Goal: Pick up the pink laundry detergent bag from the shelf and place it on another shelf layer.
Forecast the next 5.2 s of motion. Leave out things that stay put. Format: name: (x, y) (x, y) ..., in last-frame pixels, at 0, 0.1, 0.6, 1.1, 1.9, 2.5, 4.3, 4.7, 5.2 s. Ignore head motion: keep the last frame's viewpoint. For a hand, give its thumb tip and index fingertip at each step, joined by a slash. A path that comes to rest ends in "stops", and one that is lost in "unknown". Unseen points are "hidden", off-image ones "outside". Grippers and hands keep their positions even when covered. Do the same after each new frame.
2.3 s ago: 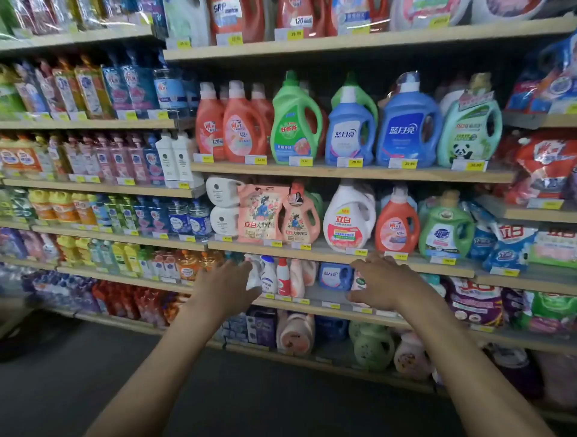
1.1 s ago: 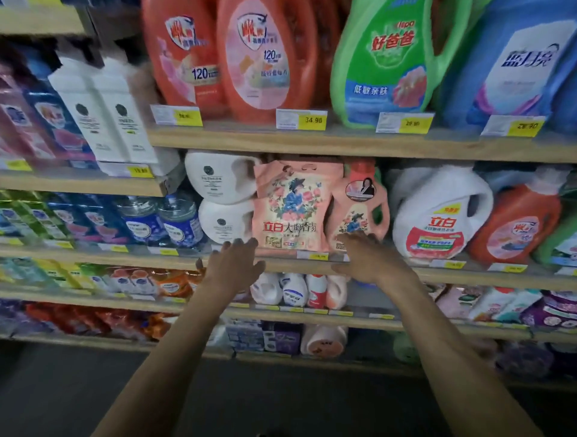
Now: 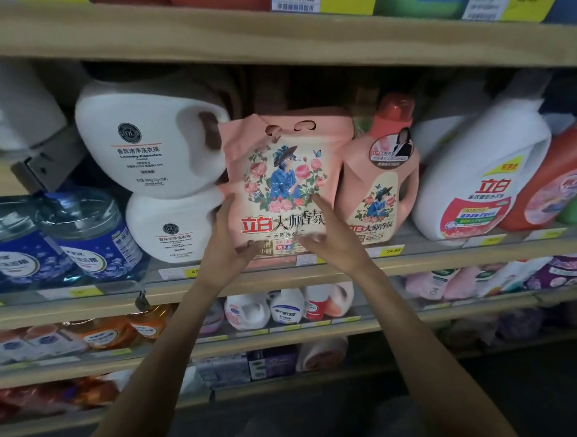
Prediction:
pink laundry detergent bag: (284, 187) (282, 186) (279, 187) (293, 168) (355, 197) outside hidden hidden hidden
left hand: (262, 245)/(234, 199) (261, 250)/(235, 198) (256, 249)/(233, 202) (263, 243)/(239, 191) (305, 298)/(286, 222) outside unknown
right hand: (296, 236)/(312, 193) (296, 239)/(312, 193) (296, 233)/(310, 193) (314, 226)/(334, 183) (379, 279)/(405, 217) outside unknown

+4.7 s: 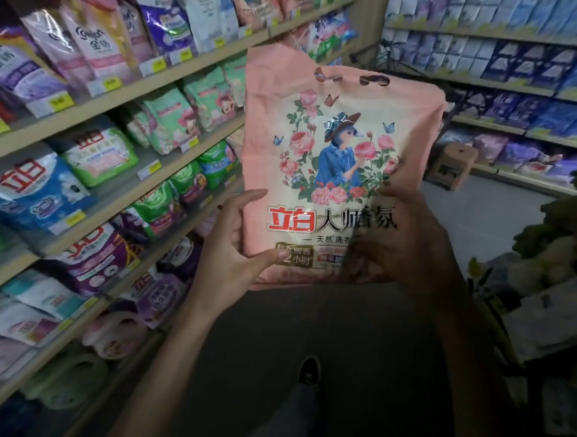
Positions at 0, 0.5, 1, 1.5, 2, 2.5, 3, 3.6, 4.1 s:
pink laundry detergent bag: (334, 176) (359, 70) (368, 37) (352, 18) (317, 8) (293, 0) outside outside outside
left hand: (284, 257)/(264, 200) (328, 128)/(312, 90) (350, 80)/(339, 51) (344, 53)/(332, 29) (314, 38)/(302, 17) (292, 28)/(279, 12) (277, 7)/outside outside (259, 9)/outside
right hand: (348, 235)/(376, 192) (372, 122)/(387, 80) (380, 75)/(387, 43) (366, 46)/(367, 20) (331, 30)/(328, 8) (306, 18)/(302, 1) (288, 1)/outside outside outside

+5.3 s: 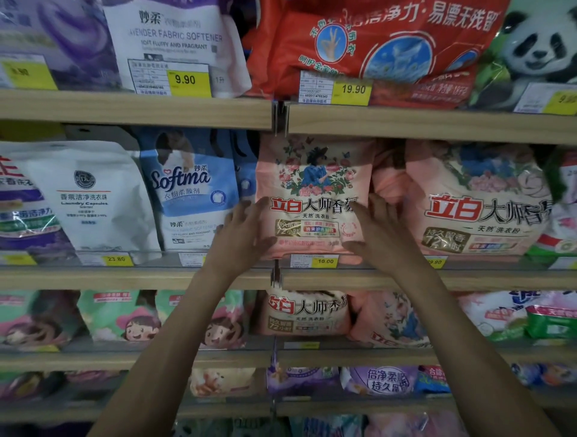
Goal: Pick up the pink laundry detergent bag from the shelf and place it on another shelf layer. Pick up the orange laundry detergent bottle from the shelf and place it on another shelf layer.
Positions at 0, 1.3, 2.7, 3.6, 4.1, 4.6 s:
left hand: (275, 240)/(264, 201) outside unknown
right hand: (343, 244)/(352, 202) outside unknown

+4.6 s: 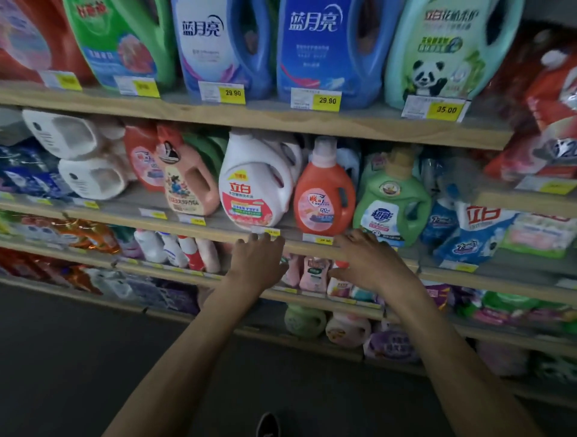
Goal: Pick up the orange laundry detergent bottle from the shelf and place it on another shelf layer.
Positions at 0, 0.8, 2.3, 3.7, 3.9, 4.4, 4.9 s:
orange laundry detergent bottle: (324, 194) (322, 193) (321, 197) (189, 219) (150, 238) (86, 239) (94, 191)
left hand: (287, 262)/(278, 239) (298, 217)/(292, 191) (313, 224)/(290, 189) (179, 264)/(140, 211) (134, 284)/(94, 226) (68, 285)/(42, 229) (82, 225)/(64, 183)
right hand: (330, 269)/(337, 240) (327, 215)/(340, 182) (320, 220)/(340, 181) (177, 253)/(201, 186) (133, 271)/(156, 199) (61, 265)/(87, 193) (71, 205)/(97, 153)

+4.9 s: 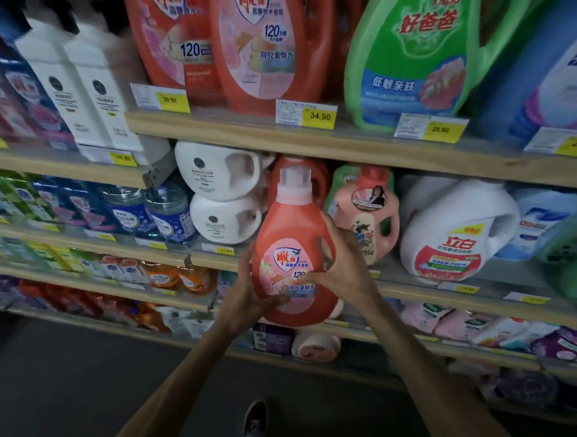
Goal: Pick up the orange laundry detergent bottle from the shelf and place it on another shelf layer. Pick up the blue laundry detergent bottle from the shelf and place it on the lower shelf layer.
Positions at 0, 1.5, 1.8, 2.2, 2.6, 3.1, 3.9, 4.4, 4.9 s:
orange laundry detergent bottle: (294, 255) (287, 209) stops
left hand: (288, 303)/(260, 246) (282, 243)/(260, 203) (280, 243)/(260, 202) (276, 241)/(260, 202) (271, 239)/(257, 207) (265, 239)/(263, 220) (322, 352)/(318, 317) (415, 366)/(401, 323) (511, 293)/(483, 255)
right hand: (295, 283)/(324, 210) (286, 233)/(311, 187) (287, 232)/(311, 186) (293, 231)/(312, 187) (295, 232)/(311, 187) (315, 264)/(327, 239) (385, 405)/(398, 352) (481, 425)/(486, 369) (573, 332)/(569, 275)

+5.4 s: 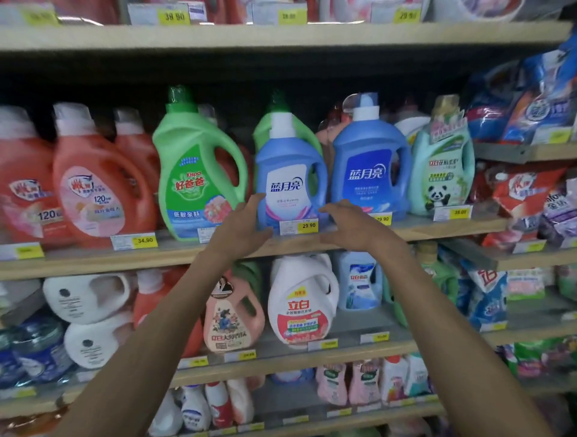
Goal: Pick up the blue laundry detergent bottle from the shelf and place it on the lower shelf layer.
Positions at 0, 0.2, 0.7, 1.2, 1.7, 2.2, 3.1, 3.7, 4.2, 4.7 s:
blue laundry detergent bottle with white cap: (289, 180) (289, 180) (287, 183) (284, 183) (278, 168) (271, 181) (268, 314) (285, 355) (292, 384) (293, 402)
left hand: (270, 233)/(262, 197) (276, 215)/(258, 175) (294, 202)/(259, 154) (290, 205)/(256, 158) (283, 196)/(246, 150) (269, 220)/(214, 161) (261, 364)/(223, 318) (277, 414)/(250, 373) outside/(264, 403) outside/(267, 412)
right hand: (316, 239)/(320, 213) (314, 212)/(315, 184) (298, 186)/(308, 140) (295, 196)/(308, 141) (292, 189)/(306, 128) (279, 210)/(299, 138) (268, 354)/(285, 287) (284, 409)/(298, 357) (294, 433)/(306, 390) outside/(303, 403)

